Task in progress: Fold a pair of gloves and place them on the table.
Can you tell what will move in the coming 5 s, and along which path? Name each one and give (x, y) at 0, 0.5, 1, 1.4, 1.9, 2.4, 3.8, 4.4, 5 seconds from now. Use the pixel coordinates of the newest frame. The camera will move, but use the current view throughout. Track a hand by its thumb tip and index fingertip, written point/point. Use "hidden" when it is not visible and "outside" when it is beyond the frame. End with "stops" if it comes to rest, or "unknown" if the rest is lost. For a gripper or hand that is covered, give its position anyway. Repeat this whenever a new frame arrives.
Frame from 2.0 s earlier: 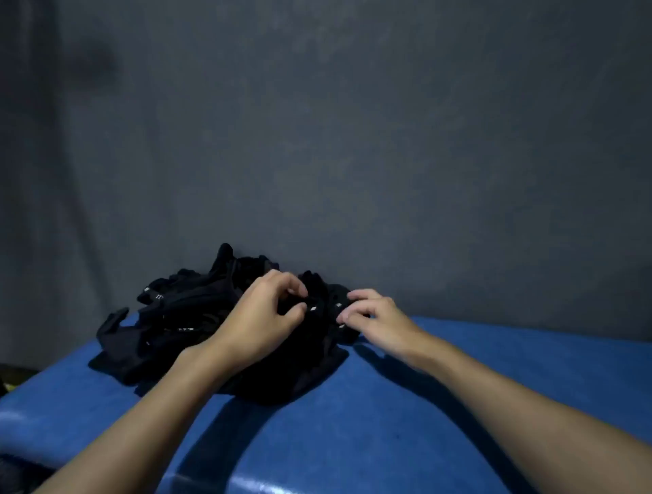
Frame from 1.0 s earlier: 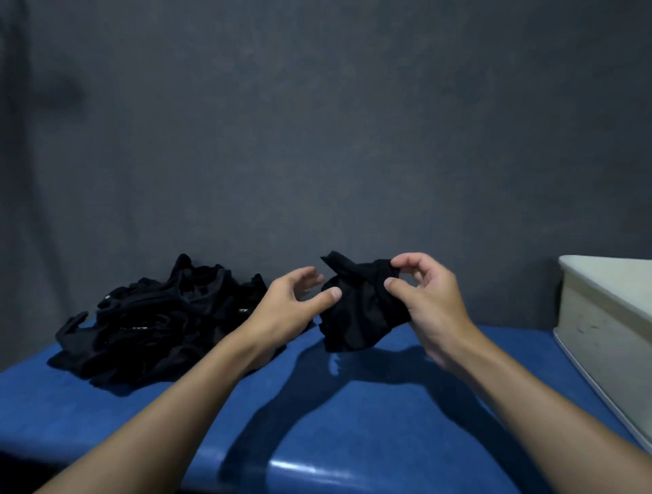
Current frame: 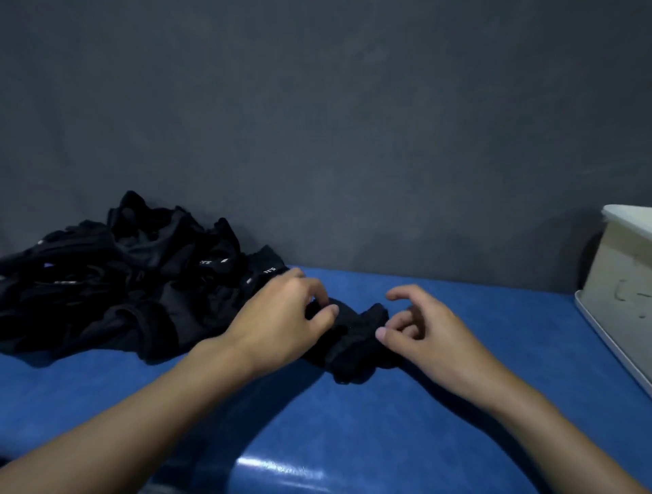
black fingerless glove: (351, 341) (352, 354) (348, 351) (346, 360) stops
black fingerless glove: (265, 269) (265, 269) (265, 269) (265, 269) (267, 264) (294, 265) (297, 271) (287, 277) (319, 268)
left hand: (340, 305)/(330, 306) (343, 356)/(333, 318) (340, 361)/(336, 310) (295, 292)/(292, 269) (285, 295)/(277, 267) (291, 291)/(303, 246) (286, 248)/(306, 255) (274, 255)/(293, 257) (271, 278)/(279, 254)
right hand: (374, 328)/(380, 304) (362, 350)/(359, 307) (363, 372)/(362, 321) (354, 366)/(356, 329) (352, 357)/(347, 317) (330, 255)/(324, 232) (343, 286)/(321, 259) (318, 279)/(324, 258) (345, 259)/(343, 234)

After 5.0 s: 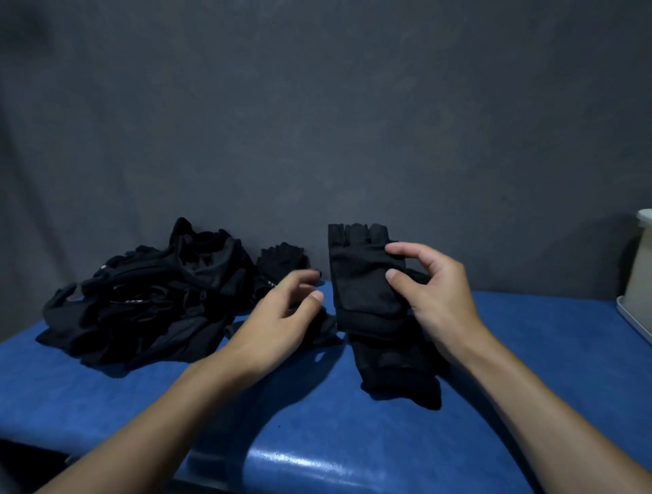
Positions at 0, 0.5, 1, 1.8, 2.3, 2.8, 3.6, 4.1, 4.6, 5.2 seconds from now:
black fingerless glove: (397, 369) (397, 369) (417, 359) (404, 336) (407, 341) (360, 323) (387, 323) (409, 322) stops
black fingerless glove: (367, 280) (463, 290) (484, 324) (492, 335) (518, 351) stops
black fingerless glove with 5.11 logo: (318, 330) (318, 330) (318, 330) (318, 330) (318, 330) (289, 338) (275, 334) (356, 312) (502, 300) (502, 312)
left hand: (319, 291)/(324, 269) (413, 305)/(414, 278) (411, 343)/(400, 315) (433, 380)/(416, 327) (403, 342)/(393, 312) (292, 359)/(284, 325) (287, 314)/(279, 284) (332, 268)/(331, 282) (420, 275)/(428, 267) (457, 308)/(449, 280)
right hand: (387, 271)/(384, 248) (478, 287)/(479, 248) (467, 359)/(463, 317) (500, 365)/(480, 327) (431, 354)/(419, 324) (341, 355)/(333, 336) (324, 326)/(310, 303) (382, 292)/(412, 229) (501, 287)/(526, 273) (497, 305)/(499, 294)

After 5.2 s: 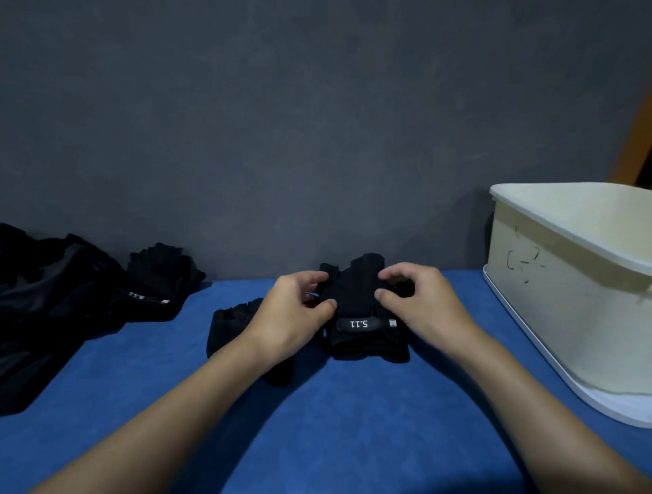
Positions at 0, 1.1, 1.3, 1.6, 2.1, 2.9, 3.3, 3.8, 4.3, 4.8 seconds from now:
black fingerless glove: (369, 349) (369, 349) (369, 349) (369, 349) (369, 349) (369, 349) (369, 349) (369, 349) (393, 342) (396, 333)
black fingerless glove with 5.11 logo: (359, 300) (377, 305) (377, 305) (376, 309) (379, 311) (374, 312) (375, 313) (377, 311) (380, 307) (385, 306)
left hand: (334, 297)/(328, 269) (352, 320)/(362, 305) (355, 329)/(366, 318) (354, 341)/(367, 332) (354, 341)/(370, 331) (362, 345)/(370, 317) (357, 322)/(357, 298) (356, 319)/(355, 297) (362, 354)/(375, 305) (364, 300)/(363, 297)
right hand: (372, 289)/(374, 277) (413, 293)/(414, 295) (426, 308)/(427, 306) (414, 314)/(401, 297) (408, 300)/(399, 290) (391, 331)/(385, 301) (391, 334)/(390, 299) (397, 378)/(380, 328) (408, 316)/(408, 334) (409, 319)/(414, 275)

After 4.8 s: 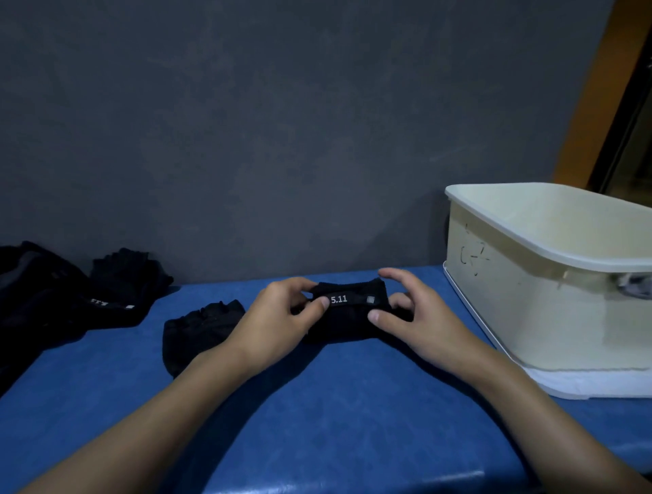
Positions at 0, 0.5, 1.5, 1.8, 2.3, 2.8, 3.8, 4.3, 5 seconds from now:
black fingerless glove: (348, 325) (347, 314) (365, 295) (365, 298) (370, 288) (371, 282) (367, 285) (369, 287) (370, 279)
black fingerless glove with 5.11 logo: (348, 301) (347, 289) (361, 274) (362, 277) (364, 265) (366, 260) (361, 264) (364, 263) (366, 257)
left hand: (327, 296)/(326, 293) (325, 307)/(326, 295) (355, 291)/(343, 280) (352, 300)/(339, 286) (359, 282)/(348, 271) (359, 283)/(348, 270) (353, 274)/(345, 268) (355, 278)/(346, 264) (357, 276)/(352, 255)
right hand: (369, 313)/(374, 272) (361, 294)/(385, 279) (386, 299)/(376, 275) (374, 302)/(376, 285) (372, 296)/(375, 267) (373, 292)/(377, 258) (371, 289)/(383, 271) (376, 282)/(390, 267) (379, 277)/(385, 248)

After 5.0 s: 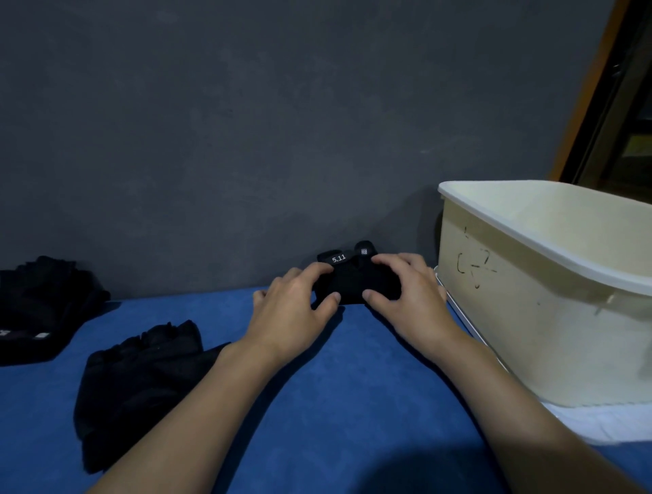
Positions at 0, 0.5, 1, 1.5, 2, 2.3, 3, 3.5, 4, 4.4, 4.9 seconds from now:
black fingerless glove: (141, 387) (141, 387) (77, 420) (93, 480) stops
black fingerless glove: (352, 287) (369, 281) stops
black fingerless glove with 5.11 logo: (45, 308) (45, 308) (45, 308) (45, 308) (45, 292) (122, 307) (134, 340) (150, 340) (188, 351) (184, 353) (183, 357)
left hand: (338, 288)/(332, 262) (242, 301)/(246, 283) (128, 413)/(130, 378) (51, 373)/(67, 344) (29, 356)/(33, 303) (81, 386)/(104, 311) (62, 354)/(102, 330) (82, 369)/(76, 312) (115, 382)/(119, 342) (113, 382)/(137, 354) (122, 399)/(128, 360)
right hand: (364, 288)/(370, 254) (284, 323)/(284, 295) (144, 405)/(156, 371) (159, 395)/(169, 371) (152, 378)/(153, 351) (100, 349)/(89, 300) (105, 351)/(90, 355) (150, 362)/(143, 321) (205, 337)/(192, 312) (190, 339)/(179, 329) (212, 335)/(191, 342)

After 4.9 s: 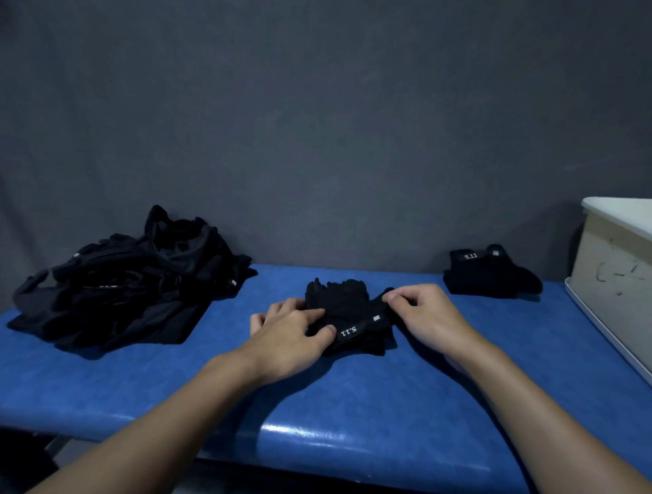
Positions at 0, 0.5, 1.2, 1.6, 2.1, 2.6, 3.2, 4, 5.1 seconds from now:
left hand: (332, 320)/(324, 302) (342, 330)/(343, 310) (326, 289)/(333, 288) (332, 297)/(327, 271) (324, 299)/(320, 267) (331, 307)/(331, 282) (324, 298)/(317, 280) (345, 319)/(344, 295) (340, 347)/(354, 307)
right hand: (386, 293)/(372, 294) (366, 315)/(368, 306) (367, 284)/(363, 270) (356, 308)/(357, 283) (351, 305)/(359, 279) (352, 306)/(352, 273) (362, 299)/(359, 276) (375, 317)/(363, 309) (379, 316)/(366, 322)

